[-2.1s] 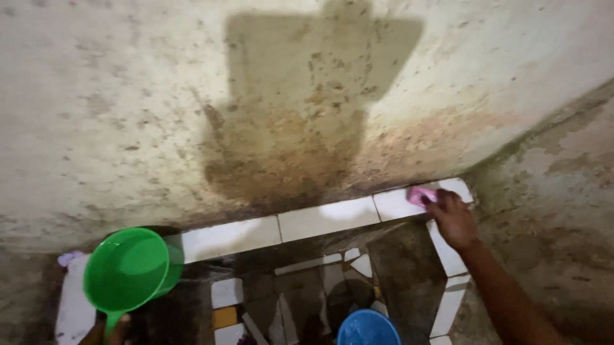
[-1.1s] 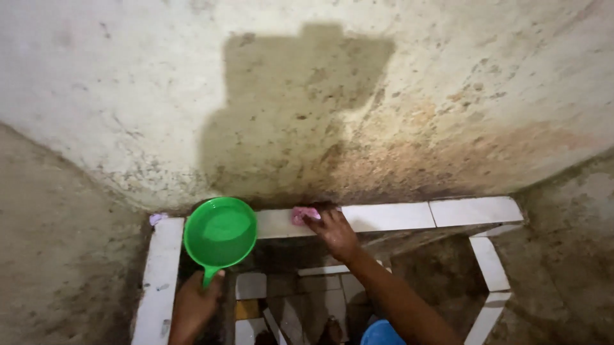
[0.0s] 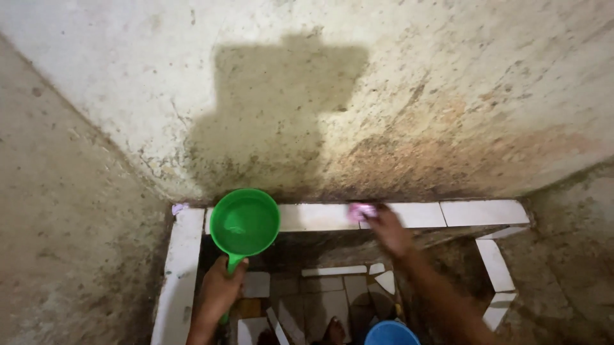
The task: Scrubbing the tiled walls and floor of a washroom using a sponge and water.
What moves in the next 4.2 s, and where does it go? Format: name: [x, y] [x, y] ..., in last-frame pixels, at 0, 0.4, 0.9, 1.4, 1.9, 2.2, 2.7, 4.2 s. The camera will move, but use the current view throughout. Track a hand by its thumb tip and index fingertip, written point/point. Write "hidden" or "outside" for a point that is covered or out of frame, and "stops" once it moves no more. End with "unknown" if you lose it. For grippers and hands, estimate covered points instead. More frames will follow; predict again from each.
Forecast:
green plastic water dipper: [245, 224] [243, 224] [243, 224] [240, 222] [226, 225] [214, 228] [183, 257] [185, 256]
pink scrub brush: [363, 211] [372, 213] [343, 223] [300, 224] [295, 222] [342, 213] [262, 217] [248, 212]
left hand: [244, 261]/[237, 266] [244, 260]/[240, 268] [244, 259]/[239, 270] [237, 261]/[233, 275] [223, 265]/[224, 277] [212, 274]/[214, 287] [187, 302]/[190, 311] [190, 297]/[192, 304]
right hand: [362, 209]/[356, 206] [365, 212]/[363, 219] [341, 224]/[336, 223] [303, 234]/[298, 220] [301, 224]/[292, 217] [333, 219]/[329, 209] [273, 225]/[263, 209] [253, 220]/[244, 203]

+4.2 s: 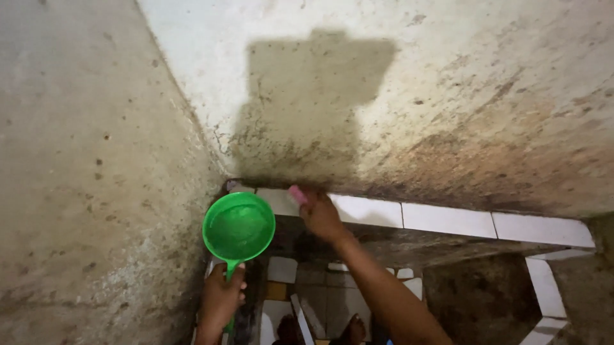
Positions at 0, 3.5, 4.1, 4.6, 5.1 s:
green plastic water dipper: [239, 228] hidden hidden [339, 213] [342, 216]
pink scrub brush: [298, 196] [607, 236] [601, 225] [494, 215] [413, 218]
right hand: [303, 203]/[296, 186] [599, 241]/[606, 234] [591, 222]/[600, 217] [491, 219]/[487, 207] [417, 233]/[412, 212]

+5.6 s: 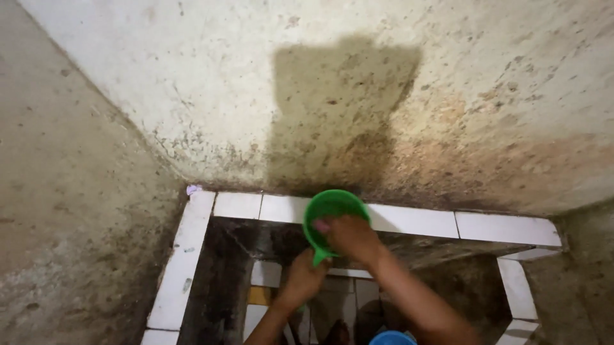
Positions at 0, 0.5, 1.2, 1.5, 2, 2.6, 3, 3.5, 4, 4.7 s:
green plastic water dipper: [335, 220] [329, 243] [169, 293] [173, 299] stops
pink scrub brush: [322, 226] [326, 233] [268, 207] [219, 205] [266, 204] [219, 197] [217, 197] [190, 212] [206, 195] [197, 196]
left hand: [327, 259]/[328, 256] [325, 277]/[322, 276] [179, 339]/[183, 344] outside [177, 342]/outside [176, 342]/outside [178, 343]/[182, 342] [177, 341]/outside [178, 339]/outside [177, 340]/[181, 343]
right hand: [320, 231]/[320, 228] [325, 217]/[314, 238] [277, 222]/[267, 210] [232, 216]/[220, 206] [265, 207]/[260, 202] [239, 206]/[218, 198] [228, 206]/[217, 198] [209, 220]/[191, 213] [225, 206]/[207, 197] [214, 207]/[200, 196]

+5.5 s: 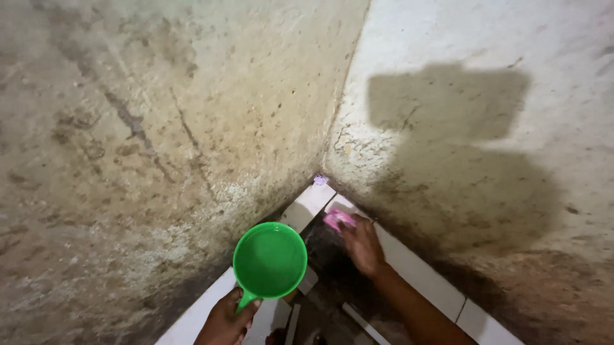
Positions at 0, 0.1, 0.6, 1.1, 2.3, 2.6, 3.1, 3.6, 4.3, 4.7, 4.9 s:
pink scrub brush: [339, 220] [346, 220] [370, 228] [350, 207] [342, 217] [372, 243] [325, 187] [317, 182] [303, 202] [304, 201] [320, 183]
right hand: [341, 231]/[350, 214] [348, 221]/[355, 215] [370, 232]/[357, 228] [350, 210]/[351, 209] [350, 230]/[342, 219] [375, 251]/[378, 243] [331, 202]/[327, 190] [323, 199]/[320, 183] [308, 219]/[305, 206] [312, 217]/[305, 203] [327, 200]/[322, 186]

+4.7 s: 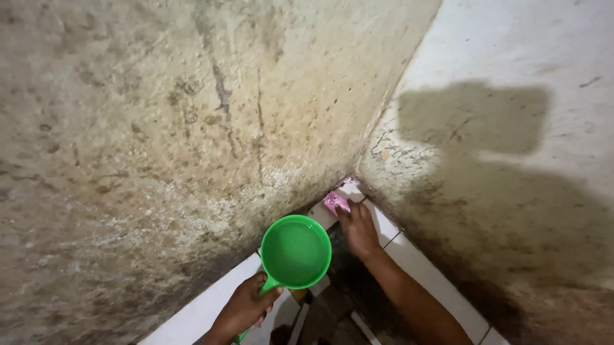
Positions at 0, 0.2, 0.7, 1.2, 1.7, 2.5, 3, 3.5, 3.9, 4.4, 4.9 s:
green plastic water dipper: [296, 253] [297, 254] [297, 254] [297, 254] [298, 253] [297, 252] [298, 253] [345, 252] [357, 234] [350, 237] [342, 247]
pink scrub brush: [337, 203] [355, 188] [353, 187] [347, 194] [336, 207] [405, 237] [425, 260] [380, 221] [377, 214] [374, 207] [357, 188]
left hand: [281, 288]/[274, 294] [282, 288]/[275, 294] [281, 287]/[277, 292] [282, 288]/[277, 294] [283, 287]/[275, 294] [284, 287]/[281, 287] [287, 286]/[278, 294] [336, 276]/[329, 283] [346, 250]/[344, 258] [335, 259]/[330, 275] [325, 275]/[324, 289]
right hand: [343, 220]/[338, 205] [360, 205]/[357, 191] [356, 204]/[355, 190] [352, 209]/[347, 196] [340, 226]/[331, 210] [405, 241]/[398, 230] [420, 257]/[412, 257] [382, 239]/[380, 223] [380, 244]/[380, 224] [374, 233]/[373, 209] [362, 200]/[360, 189]

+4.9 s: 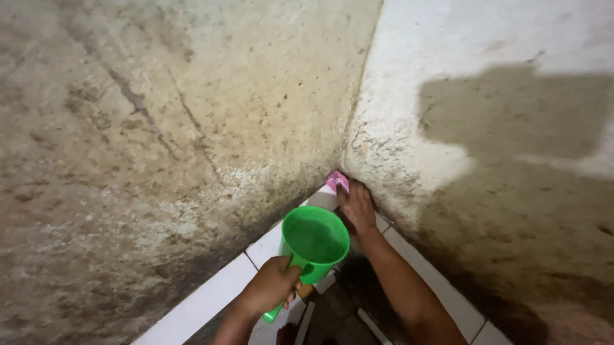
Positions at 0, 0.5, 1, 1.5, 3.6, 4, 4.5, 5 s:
green plastic water dipper: [314, 242] [324, 228] [339, 209] [313, 238] [280, 275] [295, 265] [224, 300] [187, 327]
pink scrub brush: [337, 182] [358, 196] [372, 210] [339, 183] [442, 278] [378, 225] [303, 215] [287, 229]
left hand: [296, 271]/[295, 285] [307, 252]/[307, 266] [325, 211]/[329, 215] [291, 267]/[291, 288] [266, 335]/[265, 320] [277, 321]/[282, 314] outside outside
right hand: [343, 195]/[340, 183] [356, 210]/[360, 198] [368, 222]/[368, 215] [340, 203]/[340, 190] [436, 282]/[438, 307] [378, 240]/[377, 227] [316, 228]/[303, 215] [308, 242]/[282, 233]

